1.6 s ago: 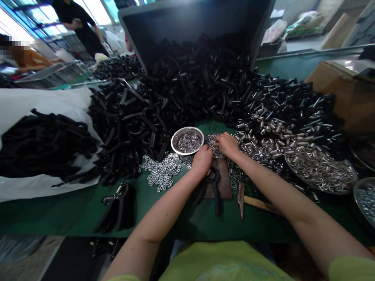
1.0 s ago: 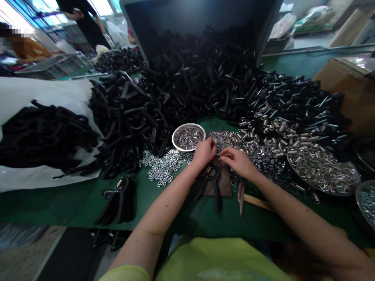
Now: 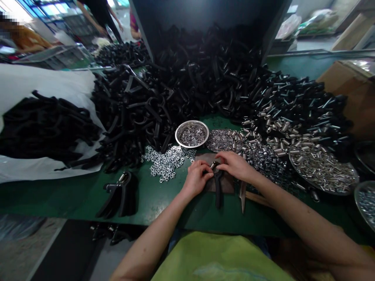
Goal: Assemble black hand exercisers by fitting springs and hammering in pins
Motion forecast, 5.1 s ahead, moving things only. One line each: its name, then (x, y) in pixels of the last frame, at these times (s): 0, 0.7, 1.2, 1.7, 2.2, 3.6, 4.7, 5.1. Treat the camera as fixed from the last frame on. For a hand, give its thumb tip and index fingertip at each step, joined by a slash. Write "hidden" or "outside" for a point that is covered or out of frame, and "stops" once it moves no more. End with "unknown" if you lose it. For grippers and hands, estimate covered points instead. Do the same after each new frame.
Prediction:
black hand exerciser: (213, 179) (214, 178) (214, 178) (215, 177) (215, 178) (124, 184) (115, 191) (115, 191)
hammer with wooden handle: (271, 205) (269, 179) (245, 178) (252, 180) (254, 185) (258, 199) (278, 205) (278, 205)
left hand: (212, 174)/(212, 173) (213, 174)/(212, 172) (213, 173)/(212, 172) (213, 174)/(210, 173) (212, 179)/(207, 170) (120, 187)/(118, 186) unknown
right hand: (220, 167)/(218, 162) (262, 180)/(252, 169) (239, 170)/(232, 164) (244, 176)/(235, 168) (252, 185)/(243, 175) (258, 204)/(254, 191) (254, 156)/(247, 155) (237, 145)/(233, 147)

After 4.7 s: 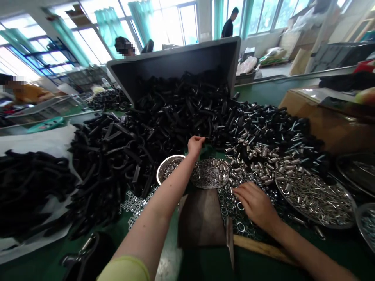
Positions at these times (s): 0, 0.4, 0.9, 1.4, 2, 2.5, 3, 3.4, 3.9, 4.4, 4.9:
short black exerciser handle: hidden (164, 183) (164, 210) (163, 208) (157, 216) (168, 246) (178, 263) (180, 247) (191, 258) (186, 259) (184, 251)
steel coil spring: hidden hidden (211, 198) (214, 226) (205, 235) (193, 243) (196, 239) (197, 232) (191, 237) (191, 230) (184, 223)
right hand: (237, 194)/(231, 192) (221, 179)/(217, 181) (209, 201)/(211, 194) (211, 228)/(211, 221) (202, 239)/(203, 232) (189, 243)/(192, 238) (190, 242)/(191, 234) (193, 236)/(192, 230) (189, 240)/(186, 237) (199, 193)/(200, 195) (198, 209)/(195, 203)

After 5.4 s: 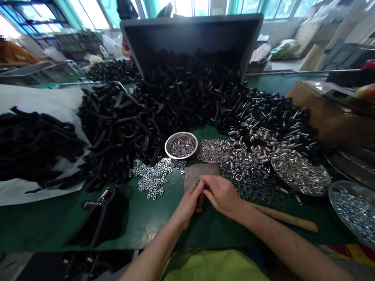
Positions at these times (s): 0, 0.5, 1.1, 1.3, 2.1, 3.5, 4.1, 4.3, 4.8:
short black exerciser handle: (199, 197) (194, 200) (189, 199) (189, 198) (192, 196) (187, 185) (197, 190) stops
steel coil spring: (199, 182) (197, 182) (183, 178) (181, 178) (184, 176) (191, 170) (204, 179) stops
adjusting screw with black knob: hidden hidden hidden hidden (208, 169) (192, 184) (202, 190) stops
left hand: (204, 182)/(204, 194) (195, 181)/(204, 193) (186, 180)/(189, 185) (185, 179)/(188, 185) (187, 179)/(191, 183) (200, 191)/(187, 179) (204, 200)/(196, 183) (204, 199)/(196, 184) (204, 198)/(196, 187)
right hand: (204, 190)/(198, 180) (258, 120)/(258, 117) (257, 122)/(257, 118) (262, 122)/(257, 120) (213, 169)/(208, 165) (191, 168)/(195, 174) (184, 145)/(182, 144) (194, 168)/(192, 170) (196, 188)/(195, 188)

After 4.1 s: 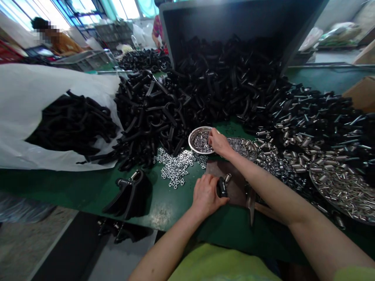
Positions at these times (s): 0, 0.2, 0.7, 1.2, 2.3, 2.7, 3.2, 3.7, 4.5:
hammer with wooden handle: (277, 217) (277, 217) (277, 217) (277, 217) (277, 217) (277, 217) (296, 230) (280, 205) (294, 206)
steel coil spring: (228, 178) (228, 178) (228, 178) (229, 178) (222, 172) (227, 173) (231, 180) (231, 181) (224, 168)
adjusting screw with black knob: (225, 189) (225, 190) (225, 190) (225, 191) (222, 180) (224, 183) (225, 190) (226, 190) (224, 184)
left hand: (227, 199)/(220, 181) (227, 199)/(220, 182) (227, 198)/(219, 185) (229, 201)/(225, 180) (213, 176)/(220, 179) (229, 192)/(223, 173) (228, 201)/(221, 183) (228, 201)/(221, 183) (234, 193)/(219, 178)
right hand: (210, 140)/(207, 139) (219, 165)/(217, 167) (221, 186)/(219, 186) (228, 147)/(228, 146) (228, 181)/(228, 183) (229, 180)/(228, 183) (268, 214)/(273, 211) (264, 197)/(253, 189) (265, 193)/(265, 181)

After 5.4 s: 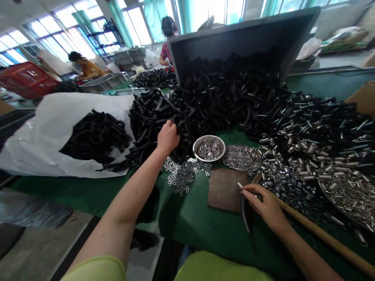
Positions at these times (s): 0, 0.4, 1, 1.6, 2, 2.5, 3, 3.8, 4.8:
short black exerciser handle: (244, 211) (234, 214) (226, 218) (221, 220) (227, 227) (232, 229) (233, 218) stops
steel coil spring: (240, 186) (232, 183) (228, 185) (226, 192) (228, 197) (231, 203) (231, 191) stops
adjusting screw with black knob: (233, 196) (236, 198) (235, 199) (235, 213) (236, 210) (237, 208) (238, 206) stops
hooked black exerciser handle: hidden (213, 192) (214, 192) (214, 198) (214, 205) (218, 210) (222, 200) (215, 207) (219, 202)
left hand: (181, 135)/(181, 135) (238, 207)/(226, 190) (236, 205)/(223, 181) (232, 215)/(218, 177) (233, 223)/(218, 188) (236, 227)/(224, 192) (234, 207)/(227, 184) (208, 147)/(207, 145) (225, 195)/(223, 197)
right hand: (245, 191)/(241, 190) (239, 194)/(234, 196) (238, 200)/(237, 198) (226, 193)/(221, 201) (223, 201)/(226, 205) (227, 204)/(228, 204) (227, 193)/(233, 197) (215, 148)/(214, 149) (226, 181)/(229, 185)

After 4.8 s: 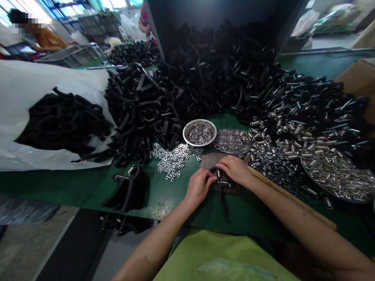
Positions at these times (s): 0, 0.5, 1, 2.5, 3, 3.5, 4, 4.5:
hammer with wooden handle: (285, 193) (285, 193) (285, 193) (303, 207) (303, 200) stops
short black exerciser handle: (221, 199) (222, 199) (222, 192) (204, 176) (211, 185) stops
steel coil spring: (219, 174) (219, 174) (220, 170) (220, 164) (223, 168) stops
adjusting screw with black knob: (227, 185) (227, 185) (228, 181) (212, 160) (212, 171) stops
hooked black exerciser handle: (210, 184) (210, 183) (209, 179) (216, 184) (228, 185) stops
left hand: (215, 177)/(213, 179) (218, 183)/(216, 181) (207, 190)/(218, 174) (218, 182)/(215, 173) (227, 189)/(226, 177) (223, 143)/(225, 145) unknown
right hand: (217, 164)/(219, 168) (216, 169)/(220, 171) (261, 179)/(265, 177) (274, 194)/(272, 183) (238, 143)/(235, 144) (237, 139)/(236, 141) (234, 138)/(232, 136) (232, 153)/(229, 153)

